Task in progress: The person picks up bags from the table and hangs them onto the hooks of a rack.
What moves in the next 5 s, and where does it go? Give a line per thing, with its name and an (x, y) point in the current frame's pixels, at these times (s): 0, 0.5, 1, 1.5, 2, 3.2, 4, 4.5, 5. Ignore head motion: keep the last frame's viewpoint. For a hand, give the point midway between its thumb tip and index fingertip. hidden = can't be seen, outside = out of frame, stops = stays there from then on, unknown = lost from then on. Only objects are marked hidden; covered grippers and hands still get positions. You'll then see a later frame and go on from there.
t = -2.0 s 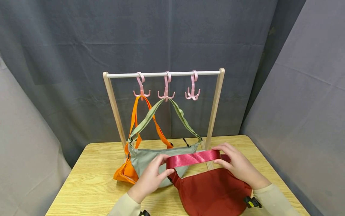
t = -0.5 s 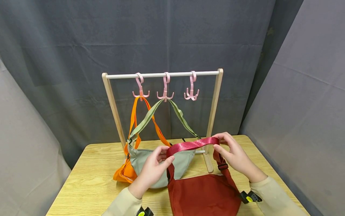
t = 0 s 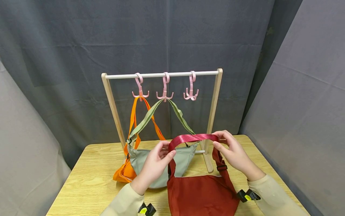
dark red shoulder bag: (202, 195) (202, 195) (200, 195) (198, 194) (198, 194) (192, 191) (190, 188) (191, 186) (192, 183)
left hand: (180, 148) (182, 144) (184, 140) (185, 136) (186, 131) (185, 122) (186, 117) (187, 112) (188, 109)
right hand: (215, 139) (213, 139) (211, 136) (211, 131) (212, 127) (210, 117) (210, 109) (208, 104) (208, 100)

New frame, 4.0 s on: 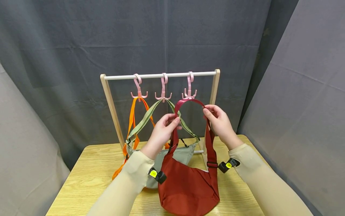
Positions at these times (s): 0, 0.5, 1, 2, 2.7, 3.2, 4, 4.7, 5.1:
dark red shoulder bag: (189, 188) (189, 186) (190, 183) stops
left hand: (184, 117) (186, 112) (186, 110) (186, 110) (185, 110) (186, 110) (186, 112) (186, 115) (186, 117)
right hand: (208, 110) (206, 104) (206, 101) (206, 100) (206, 99) (207, 96) (206, 98) (206, 101) (205, 101)

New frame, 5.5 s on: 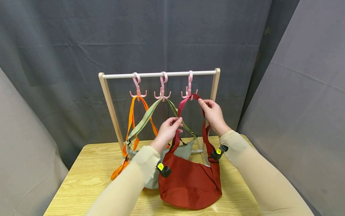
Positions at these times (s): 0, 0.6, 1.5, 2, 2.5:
left hand: (186, 119) (186, 121) (182, 128) (179, 132) (177, 134)
right hand: (204, 101) (203, 105) (204, 114) (205, 118) (206, 121)

